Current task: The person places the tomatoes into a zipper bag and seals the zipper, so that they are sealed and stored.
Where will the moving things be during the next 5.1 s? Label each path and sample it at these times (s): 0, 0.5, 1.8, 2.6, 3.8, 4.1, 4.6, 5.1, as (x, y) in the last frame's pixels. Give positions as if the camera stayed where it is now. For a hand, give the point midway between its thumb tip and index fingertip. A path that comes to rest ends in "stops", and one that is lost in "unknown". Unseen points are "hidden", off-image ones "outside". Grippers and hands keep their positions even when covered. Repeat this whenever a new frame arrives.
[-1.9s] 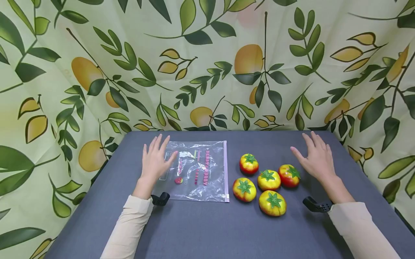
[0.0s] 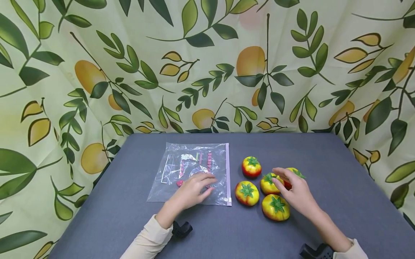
left hand: (217, 186) (226, 190) (232, 192) (225, 192) (223, 190) (223, 191) (224, 192) (222, 183)
right hand: (276, 177) (266, 184) (251, 183) (245, 178) (230, 174) (229, 172) stops

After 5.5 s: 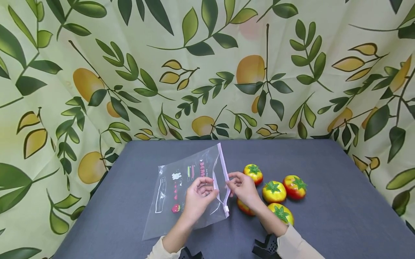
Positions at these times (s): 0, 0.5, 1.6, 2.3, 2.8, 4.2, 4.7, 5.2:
left hand: (218, 189) (210, 184) (194, 181) (201, 180) stops
right hand: (229, 182) (230, 182) (232, 183) (231, 184) (238, 190) (273, 205) (280, 208) (283, 213)

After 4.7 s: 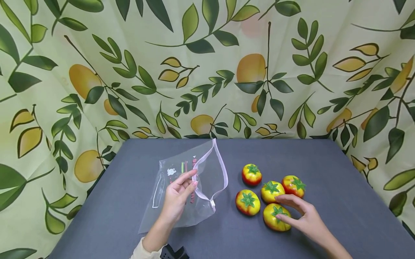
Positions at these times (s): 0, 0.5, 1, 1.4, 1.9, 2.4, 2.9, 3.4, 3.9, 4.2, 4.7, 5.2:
yellow-red tomato: (277, 217) (277, 217) (277, 218) (277, 218) (276, 218) (274, 216) (271, 207) (265, 200) (256, 197) (252, 196) (250, 193) (246, 188)
right hand: (280, 208) (283, 214) (280, 219) (280, 220) (279, 220) (277, 217) (274, 208) (268, 201) (259, 198) (256, 196) (252, 192) (249, 189)

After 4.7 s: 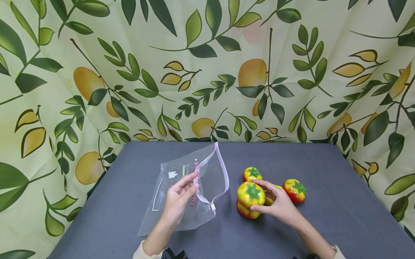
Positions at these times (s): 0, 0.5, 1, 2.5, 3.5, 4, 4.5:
yellow-red tomato: (251, 195) (248, 191) (244, 188) (231, 181) (175, 186) stops
right hand: (254, 195) (250, 191) (248, 188) (234, 181) (234, 188) (245, 197) (251, 202)

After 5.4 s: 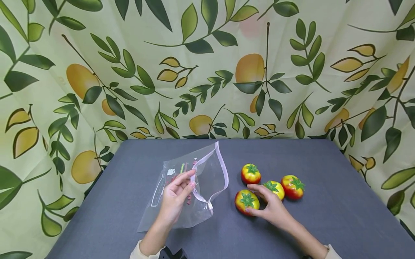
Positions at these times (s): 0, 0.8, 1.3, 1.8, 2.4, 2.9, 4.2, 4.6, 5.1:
yellow-red tomato: (247, 202) (246, 203) (245, 204) (245, 204) (243, 201) (243, 199) (237, 191) (236, 188) (232, 187)
right hand: (248, 200) (249, 206) (247, 207) (247, 206) (245, 204) (245, 201) (240, 193) (238, 190) (235, 188)

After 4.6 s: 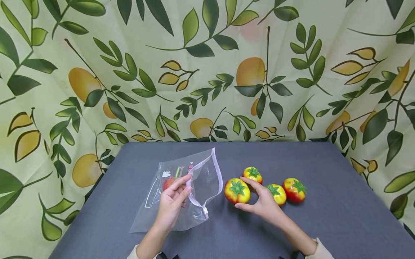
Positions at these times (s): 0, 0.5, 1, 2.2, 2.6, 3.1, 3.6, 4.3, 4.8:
yellow-red tomato: (237, 191) (234, 190) (230, 187) (188, 192) stops
right hand: (240, 194) (237, 191) (232, 187) (226, 189) (230, 192) (235, 195) (242, 195) (256, 193) (266, 190)

